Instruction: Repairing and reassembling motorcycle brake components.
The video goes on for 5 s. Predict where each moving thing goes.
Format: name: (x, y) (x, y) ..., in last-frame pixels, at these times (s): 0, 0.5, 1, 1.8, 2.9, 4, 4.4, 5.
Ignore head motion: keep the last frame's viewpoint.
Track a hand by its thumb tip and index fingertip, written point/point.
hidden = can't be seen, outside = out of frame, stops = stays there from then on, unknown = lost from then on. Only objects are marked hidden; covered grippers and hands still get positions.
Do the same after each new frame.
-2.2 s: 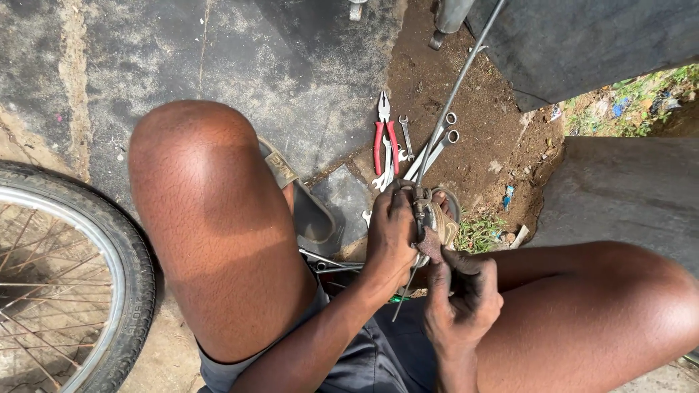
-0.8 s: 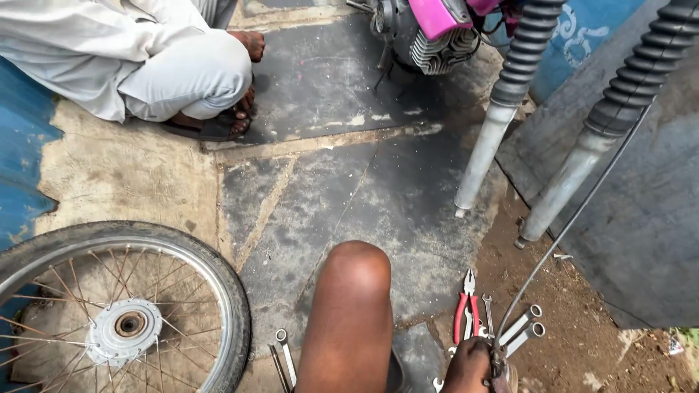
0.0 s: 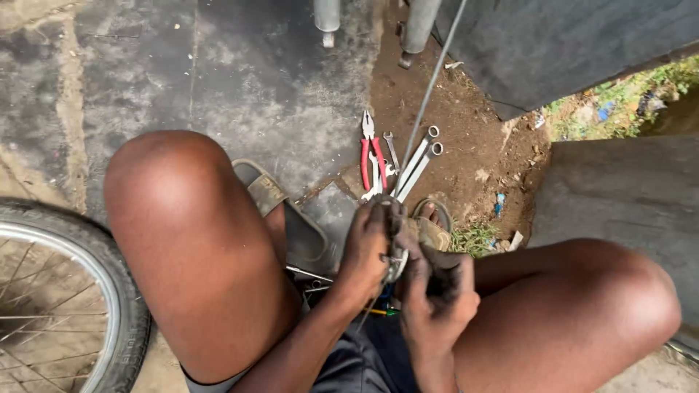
round drum brake plate with shoes and cable: (395, 249) (389, 231) (382, 229) (390, 232) (395, 240) stops
folded piece of dark sandpaper: (424, 251) (430, 239) (411, 273) (432, 285) (434, 297) (429, 293) (441, 290) (437, 298)
left hand: (386, 206)/(398, 214) (374, 196)/(387, 204) (368, 191)/(378, 199) (373, 194)/(387, 199) (379, 205)/(394, 211) (378, 203)/(391, 203) (378, 208)/(393, 209) (377, 199)/(392, 204)
right hand: (419, 254)/(423, 254) (418, 258)/(436, 248) (394, 267)/(407, 265) (412, 267)/(429, 274) (411, 271)/(418, 276) (411, 267)/(421, 275) (411, 269)/(422, 275) (414, 277)/(424, 284)

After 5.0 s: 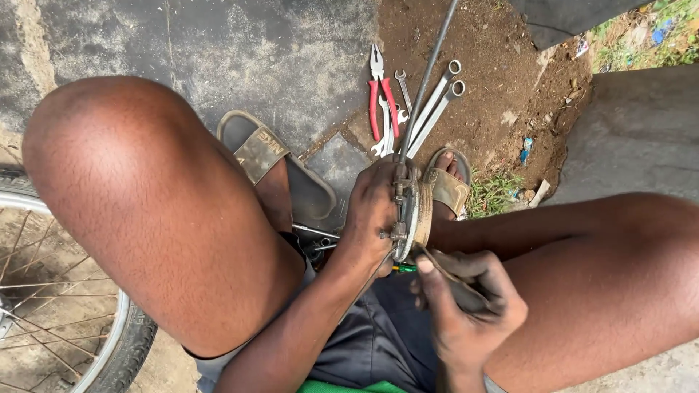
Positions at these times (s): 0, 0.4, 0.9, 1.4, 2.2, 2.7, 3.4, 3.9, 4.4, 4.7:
round drum brake plate with shoes and cable: (413, 215) (410, 215) (404, 222) (406, 230) (402, 163) (404, 205) (407, 206) (408, 208) (403, 190) (405, 191)
folded piece of dark sandpaper: (457, 286) (439, 294) (463, 306) (475, 321) (513, 296) (448, 285) (454, 232) (459, 220) (450, 206) (453, 214)
left hand: (389, 164)/(407, 170) (388, 164)/(410, 172) (401, 169)/(419, 177) (403, 168)/(435, 189) (387, 121)/(399, 147) (415, 147)/(428, 140) (404, 144)/(409, 127) (401, 150)/(406, 126) (402, 140)/(399, 125) (403, 136)/(400, 124)
right hand: (430, 261)/(441, 269) (414, 257)/(426, 269) (435, 276)/(447, 288) (447, 290)/(465, 295) (492, 261)/(498, 273) (434, 256)/(443, 256) (431, 205)/(438, 217) (433, 190)/(441, 200) stops

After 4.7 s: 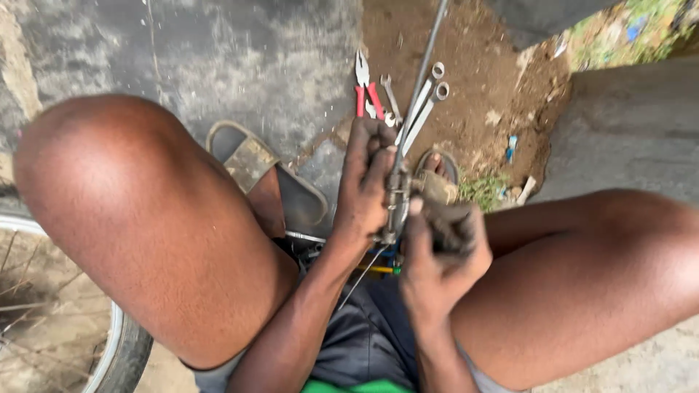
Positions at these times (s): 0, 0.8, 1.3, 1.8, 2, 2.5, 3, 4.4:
round drum brake plate with shoes and cable: (399, 204) (415, 219) (390, 214) (392, 201) (401, 214) (394, 219) (386, 192) (387, 182)
folded piece of dark sandpaper: (446, 227) (465, 188) (446, 223) (439, 235) (452, 224) (443, 237) (426, 221) (428, 204)
left hand: (395, 151)/(392, 140) (410, 159)/(406, 143) (397, 156)/(393, 142) (391, 150)/(381, 153) (397, 155)/(388, 155) (393, 161)/(389, 154) (381, 141)/(380, 139) (384, 139)/(380, 145)
right hand: (423, 205)/(432, 218) (432, 192)/(446, 182) (418, 196)/(428, 194) (419, 220)/(428, 223) (417, 208)/(422, 217) (417, 207)/(429, 205) (405, 202)/(417, 208) (408, 191)/(413, 185)

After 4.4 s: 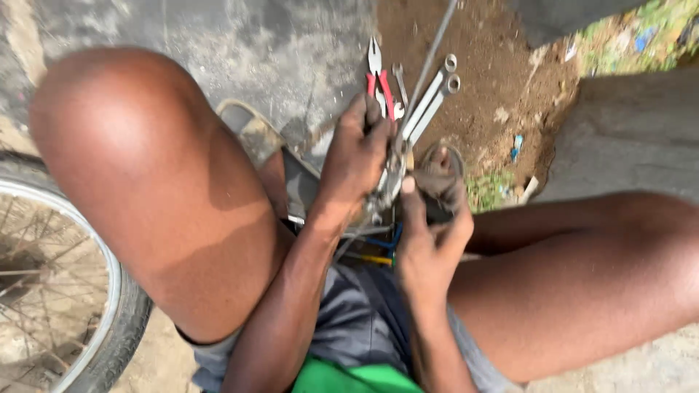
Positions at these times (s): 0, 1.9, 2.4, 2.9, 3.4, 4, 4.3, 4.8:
round drum brake plate with shoes and cable: (393, 175) (411, 278) (413, 266) (412, 260) (402, 227) (402, 223) (422, 240) (417, 233)
folded piece of dark sandpaper: (435, 196) (534, 300) (493, 311) (446, 323) (442, 277) (450, 261) (469, 228) (464, 221)
left hand: (393, 132)/(389, 137) (404, 204)/(401, 201) (403, 185)/(404, 187) (399, 184)/(392, 182) (371, 164)/(365, 163) (375, 163)/(372, 162) (388, 167)/(379, 157) (384, 165)/(374, 152)
right hand: (416, 183)/(421, 177) (541, 295)/(522, 280) unknown

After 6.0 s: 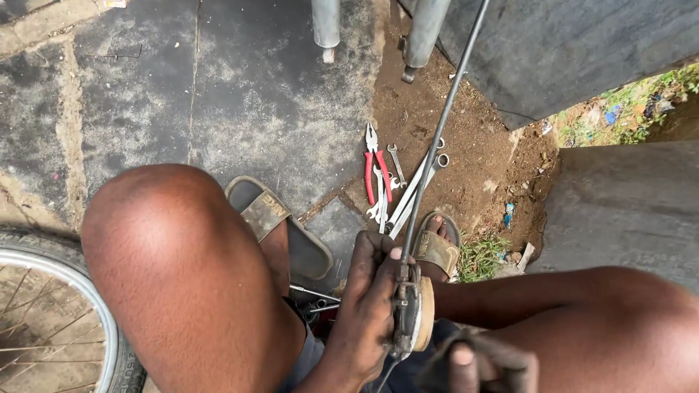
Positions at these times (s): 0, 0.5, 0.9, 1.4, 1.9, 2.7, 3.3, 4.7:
round drum brake plate with shoes and cable: (413, 311) (411, 305) (402, 292) (396, 257) (389, 249) (401, 246) (409, 239) (396, 278)
folded piece of dark sandpaper: (453, 360) (463, 329) (447, 336) (438, 270) (430, 269) (436, 291) (436, 282) (467, 300)
left hand: (396, 254)/(400, 255) (380, 237)/(383, 240) (382, 237)/(383, 238) (379, 204)/(394, 225) (379, 201)/(391, 213) (390, 198)/(404, 217) (387, 192)/(404, 212) (405, 223)/(409, 219)
right hand: (466, 342)/(475, 336) (438, 315)/(443, 317) (432, 302)/(437, 303) (419, 261)/(420, 262) (408, 255)/(409, 252) (432, 273)/(437, 275) (425, 253)/(426, 258) (485, 282)/(495, 274)

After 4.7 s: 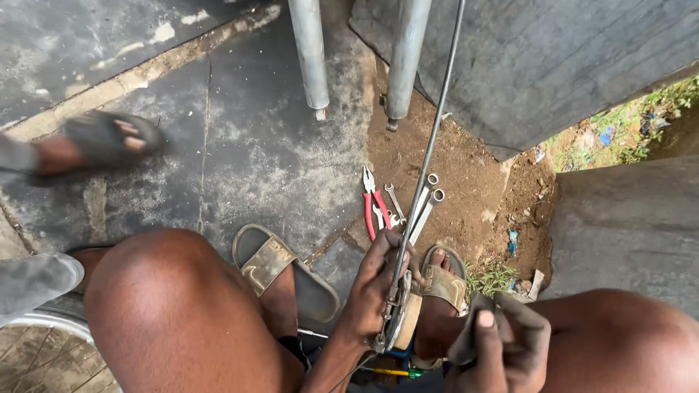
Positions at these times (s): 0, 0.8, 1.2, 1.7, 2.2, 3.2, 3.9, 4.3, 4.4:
round drum brake plate with shoes and cable: (401, 312) (393, 296) (397, 300) (389, 298) (389, 286) (385, 292) hidden hidden hidden
folded piece of dark sandpaper: (472, 330) (429, 303) (432, 310) (427, 290) (447, 317) (451, 330) hidden hidden hidden
left hand: (405, 259)/(410, 255) (396, 250)/(384, 234) (394, 251)/(383, 237) (392, 254)/(376, 235) (394, 250)/(395, 250) (373, 251)/(398, 258) (393, 234)/(410, 236) (338, 285)/(354, 284) (326, 301)/(341, 299)
right hand: (486, 311)/(497, 303) (411, 297)/(420, 291) (416, 294)/(424, 283) (408, 289)/(414, 283) (455, 303)/(462, 292) (459, 309)/(458, 293) (440, 345)/(435, 333) (433, 338)/(424, 320) (431, 338)/(418, 320)

